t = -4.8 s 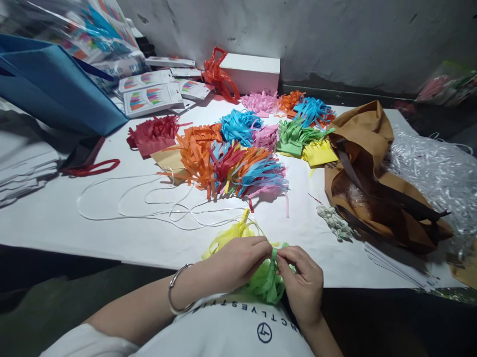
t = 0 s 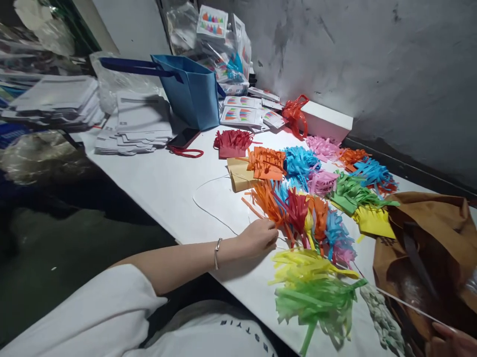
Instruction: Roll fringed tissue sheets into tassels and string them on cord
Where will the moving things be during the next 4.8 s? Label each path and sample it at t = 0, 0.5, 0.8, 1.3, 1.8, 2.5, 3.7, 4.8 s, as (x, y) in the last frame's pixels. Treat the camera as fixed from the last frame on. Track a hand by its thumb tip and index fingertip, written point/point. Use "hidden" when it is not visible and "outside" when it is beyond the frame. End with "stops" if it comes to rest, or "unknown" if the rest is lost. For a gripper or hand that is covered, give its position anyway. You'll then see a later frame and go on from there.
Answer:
multicolored tassel garland: (306, 238) (310, 246) (322, 262) (307, 254) (311, 248) (306, 240) (315, 291) (255, 185)
green tissue tassel: (319, 300) (320, 305) (376, 324) (432, 298) (416, 302) (358, 275) (377, 322) hidden
white cord: (320, 260) (331, 262) (361, 281) (365, 241) (369, 250) (240, 217) (422, 308) (361, 248)
left hand: (273, 240)/(272, 243) (272, 222)/(264, 227) (272, 219)/(265, 221) (279, 179)/(267, 176) (275, 176)/(267, 174) (312, 296)/(315, 299) (365, 277)/(356, 279) (257, 145)/(259, 150)

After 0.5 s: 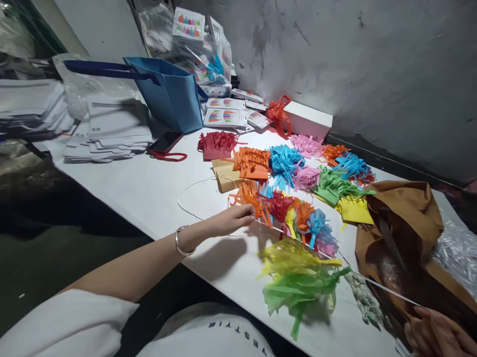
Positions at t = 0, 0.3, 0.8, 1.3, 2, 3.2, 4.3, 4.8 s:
multicolored tassel garland: (294, 238) (300, 249) (288, 244) (292, 237) (290, 232) (298, 278) (236, 183) (265, 231)
green tissue tassel: (304, 291) (345, 296) (386, 266) (375, 272) (337, 259) (349, 297) hidden hidden
white cord: (313, 250) (333, 261) (333, 224) (337, 232) (223, 216) (386, 278) (335, 233) (344, 321)
left hand: (257, 218)/(250, 224) (251, 213)/(246, 217) (250, 173)/(242, 172) (247, 171)/(242, 170) (297, 284)/(300, 287) (340, 259)/(334, 262) (236, 145)/(239, 149) (298, 219)/(295, 226)

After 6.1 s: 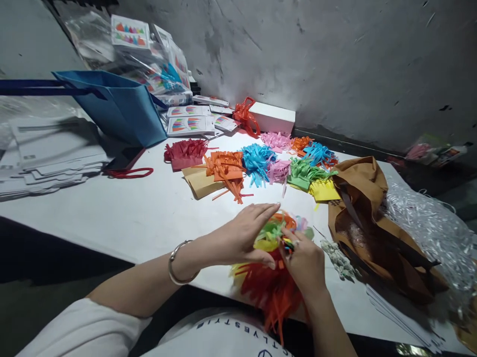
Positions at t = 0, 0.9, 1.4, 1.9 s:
multicolored tassel garland: (272, 266) (262, 278) (239, 238) (245, 264)
white cord: (287, 246) (288, 232) (288, 227) (312, 293)
left hand: (279, 276)/(291, 212) (278, 274)/(285, 248) (253, 223)/(262, 203) (269, 254)/(283, 241)
right hand: (275, 245)/(272, 240) (266, 242)/(268, 229) (304, 257)/(297, 258) (286, 248)/(278, 249)

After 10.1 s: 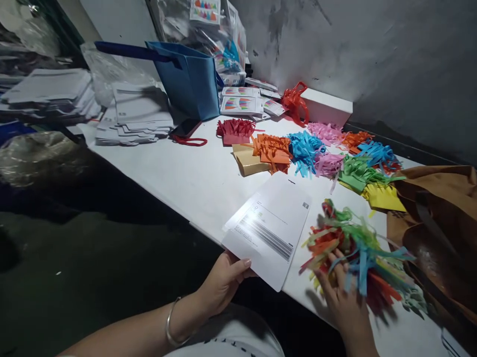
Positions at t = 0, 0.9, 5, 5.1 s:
multicolored tassel garland: (352, 256) (375, 242) stops
flat white packaging box: (268, 228) (254, 272) outside (321, 334)
right hand: (317, 268)/(319, 250) (284, 292)/(280, 276) outside/(380, 350) (354, 345)/(365, 326)

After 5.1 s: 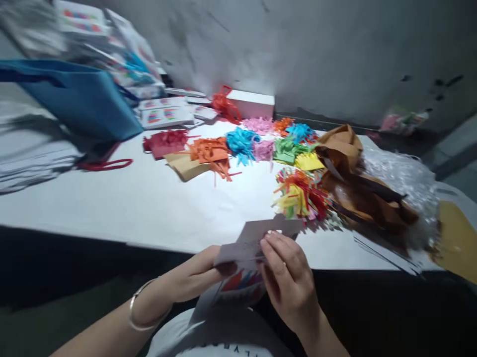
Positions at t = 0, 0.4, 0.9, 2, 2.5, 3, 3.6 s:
flat white packaging box: (242, 266) (232, 283) (186, 219) (238, 254) (240, 246) (248, 275) (241, 237)
left hand: (236, 265)/(241, 274) (204, 262)/(252, 249) (177, 206)/(181, 204) (225, 247)/(231, 247) (244, 274)/(220, 225) (236, 269)/(245, 252) (206, 235)/(208, 222)
right hand: (269, 261)/(261, 241) (280, 238)/(281, 227) (265, 212)/(266, 190) (252, 248)/(248, 235) (249, 249)/(262, 259) unknown

